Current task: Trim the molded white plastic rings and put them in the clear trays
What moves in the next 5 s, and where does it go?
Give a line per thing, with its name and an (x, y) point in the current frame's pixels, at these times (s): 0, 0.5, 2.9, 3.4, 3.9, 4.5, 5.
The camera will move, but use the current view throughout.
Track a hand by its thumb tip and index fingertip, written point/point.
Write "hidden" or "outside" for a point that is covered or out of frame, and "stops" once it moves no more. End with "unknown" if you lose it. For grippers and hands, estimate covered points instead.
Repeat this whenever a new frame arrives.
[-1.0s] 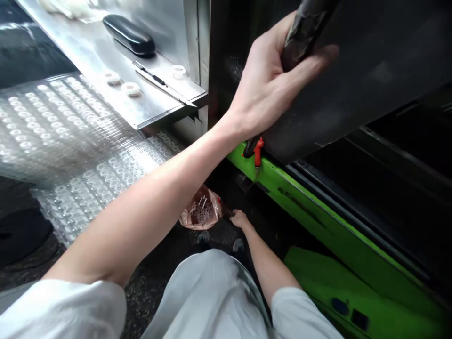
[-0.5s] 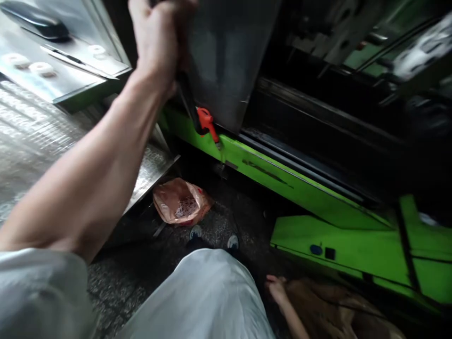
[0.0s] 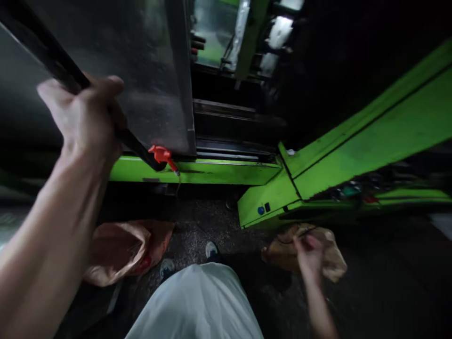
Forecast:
sliding machine door with black handle: (131, 79) (229, 69) outside stops

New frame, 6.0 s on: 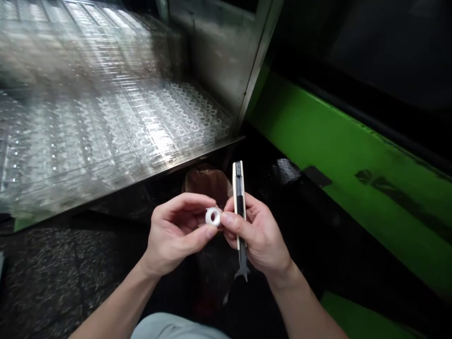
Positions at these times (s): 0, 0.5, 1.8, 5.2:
cream and black utility knife: (240, 217) hidden outside hidden
white plastic ring: (213, 218) outside outside hidden
left hand: (222, 227)/(216, 205) outside outside unknown

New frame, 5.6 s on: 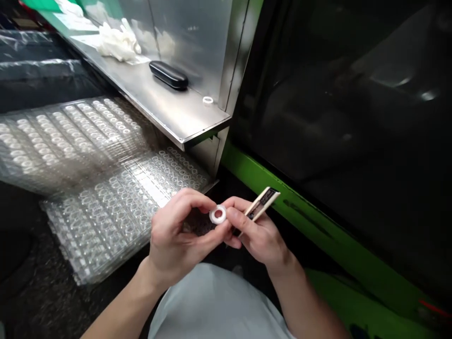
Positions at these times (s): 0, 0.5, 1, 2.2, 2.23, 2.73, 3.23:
cream and black utility knife: (256, 210) (251, 221) (242, 210) (250, 198) (242, 197) (222, 194) (239, 207)
white plastic ring: (218, 215) (217, 231) (213, 226) (162, 226) (163, 227) (165, 229) (186, 225)
left hand: (227, 222)/(216, 215) (216, 224)/(216, 228) (216, 238)/(216, 213) (177, 233)/(164, 220) (176, 234)/(164, 220) (178, 237)/(167, 220) (190, 233)/(186, 218)
right hand: (227, 206)/(218, 222) (223, 219)/(225, 239) (219, 211)/(223, 234) (245, 187)/(228, 201) (234, 195)/(227, 200) (175, 220)/(182, 215) (201, 212)/(209, 213)

